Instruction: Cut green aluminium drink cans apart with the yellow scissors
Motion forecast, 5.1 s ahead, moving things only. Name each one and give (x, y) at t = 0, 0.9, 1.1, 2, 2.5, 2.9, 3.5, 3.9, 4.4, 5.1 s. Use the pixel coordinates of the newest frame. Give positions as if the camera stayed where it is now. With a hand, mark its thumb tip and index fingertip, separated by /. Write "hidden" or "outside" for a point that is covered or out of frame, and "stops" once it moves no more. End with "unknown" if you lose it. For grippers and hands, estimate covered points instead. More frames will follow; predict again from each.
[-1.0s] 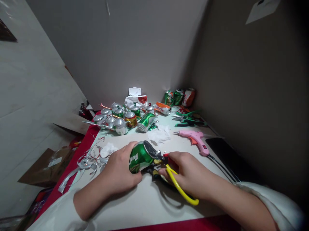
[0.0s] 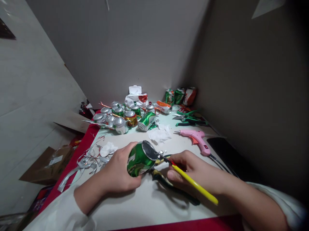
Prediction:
green aluminium can with open top: (141, 159) (140, 155) (138, 154) (139, 155) (137, 157) (135, 159) (125, 144) (134, 150) (140, 157) (140, 157)
scissors with yellow and red handles: (175, 167) (172, 167) (170, 170) (167, 168) (172, 171) (175, 173) (178, 170) (168, 168) (167, 166) (170, 167)
left hand: (141, 172)/(145, 148) (142, 166)/(133, 126) (138, 163)/(139, 138) (138, 164)/(138, 143) (138, 168)/(139, 145) (135, 170)/(136, 145) (132, 151)/(125, 134) (137, 159)/(134, 139) (139, 165)/(141, 146) (141, 168)/(144, 148)
right hand: (163, 176)/(177, 178) (161, 172)/(175, 179) (162, 180)/(171, 176) (157, 172)/(169, 167) (161, 182)/(175, 184) (180, 168)/(173, 202) (175, 185)/(173, 172) (156, 183)/(168, 169) (158, 173)/(170, 167) (162, 180)/(172, 176)

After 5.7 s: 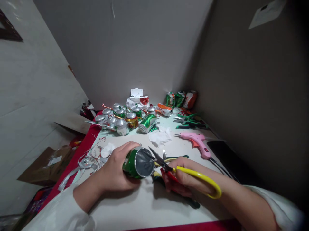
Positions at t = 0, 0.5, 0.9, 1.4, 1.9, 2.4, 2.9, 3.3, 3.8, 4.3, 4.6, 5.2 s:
scissors with yellow and red handles: (176, 173) (171, 171) (169, 169) (166, 171) (168, 174) (177, 175) (172, 170) (169, 169) (166, 167) (169, 171) (171, 171) (172, 173)
left hand: (137, 174)/(144, 155) (138, 168)/(142, 145) (136, 172)/(143, 155) (139, 172)/(143, 153) (138, 175)/(144, 160) (137, 179)/(143, 158) (143, 168)/(142, 140) (142, 170)/(142, 152) (141, 169)/(142, 151) (143, 172)/(144, 156) (145, 173)/(145, 159) (140, 176)/(142, 159)
right hand: (178, 175)/(173, 192) (162, 186)/(169, 182) (160, 191)/(168, 169) (156, 186)/(167, 167) (158, 186)/(173, 177) (178, 179)/(169, 201) (160, 177)/(170, 185) (160, 188)/(168, 168) (156, 178)/(165, 163) (159, 180)/(173, 176) (160, 182)/(173, 182) (173, 177)/(162, 192)

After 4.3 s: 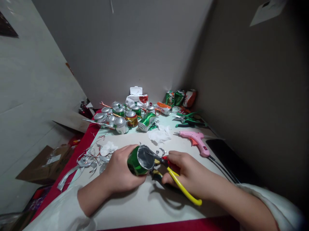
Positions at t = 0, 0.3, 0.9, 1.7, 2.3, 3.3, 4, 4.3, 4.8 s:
green aluminium can with open top: (141, 160) (140, 161) (135, 164) (140, 155) (140, 157) (139, 157) (138, 159) (137, 160) (138, 154)
scissors with yellow and red handles: (169, 169) (171, 169) (172, 171) (168, 165) (165, 164) (167, 164) (174, 167) (175, 167) (175, 163)
left hand: (143, 170)/(144, 154) (145, 171)/(145, 157) (140, 174)/(142, 157) (143, 163)/(133, 128) (140, 166)/(142, 146) (139, 169)/(145, 152) (139, 173)/(142, 162) (138, 176)/(142, 164) (141, 168)/(141, 138)
right hand: (158, 178)/(173, 174) (160, 180)/(173, 180) (173, 175)/(162, 190) (156, 169)/(169, 172) (154, 171)/(165, 162) (157, 169)/(169, 163) (165, 177)/(174, 180) (173, 174)/(175, 185) (174, 159)/(170, 188)

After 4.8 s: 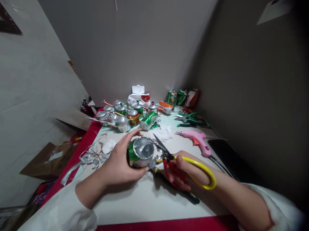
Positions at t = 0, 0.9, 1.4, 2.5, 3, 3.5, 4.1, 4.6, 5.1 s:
green aluminium can with open top: (141, 152) (144, 152) (142, 154) (123, 135) (114, 132) (117, 136) (107, 124) (129, 144) (123, 143)
scissors with yellow and red handles: (178, 161) (168, 159) (173, 162) (163, 162) (137, 156) (130, 160) (146, 155) (140, 139) (160, 173)
left hand: (143, 166)/(143, 136) (143, 162)/(143, 141) (145, 165)/(144, 144) (131, 150)/(127, 130) (118, 145)/(111, 120) (118, 149)/(117, 124) (112, 135)/(105, 117) (133, 163)/(137, 146) (130, 155)/(125, 144)
right hand: (178, 157)/(172, 186) (159, 163)/(169, 157) (161, 167)/(170, 172) (155, 173)/(165, 155) (130, 167)/(139, 142) (128, 168)/(132, 146) (131, 164)/(142, 154) (128, 152)/(135, 137) (166, 181)/(161, 171)

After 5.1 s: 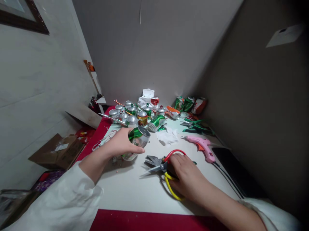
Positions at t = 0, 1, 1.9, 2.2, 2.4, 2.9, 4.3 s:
green aluminium can with open top: (138, 139) (135, 137) (135, 144) (135, 145) stops
scissors with yellow and red handles: (167, 171) (154, 140) (152, 147) stops
left hand: (144, 150)/(139, 141) (137, 147)/(137, 127) (143, 154)/(142, 138) (140, 154)/(143, 137) (140, 155)/(142, 138) (136, 156)/(142, 139) (140, 156)/(142, 142)
right hand: (173, 178)/(169, 169) (144, 146)/(152, 140) (144, 152)/(151, 143) (146, 151)/(155, 146) (147, 151)/(156, 147) (148, 151)/(158, 149) (146, 152)/(155, 150)

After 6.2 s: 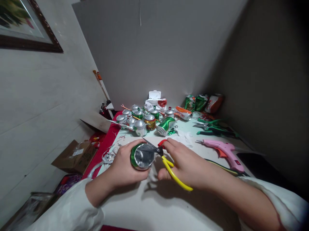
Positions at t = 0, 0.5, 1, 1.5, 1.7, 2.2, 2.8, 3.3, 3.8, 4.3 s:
left hand: (146, 167)/(149, 144) (148, 168)/(149, 144) (152, 167)/(147, 140) (153, 168)/(149, 148) (152, 170)/(148, 149) (151, 166)/(142, 133) (149, 168)/(148, 147) (147, 169)/(149, 149) (144, 166)/(147, 143) (147, 168)/(148, 146)
right hand: (153, 177)/(162, 155) (150, 173)/(159, 159) (150, 168)/(160, 158) (151, 171)/(160, 153) (152, 171)/(163, 158) (152, 163)/(164, 162) (153, 168)/(167, 160) (154, 165)/(168, 162) (155, 172)/(164, 153) (153, 171)/(167, 158)

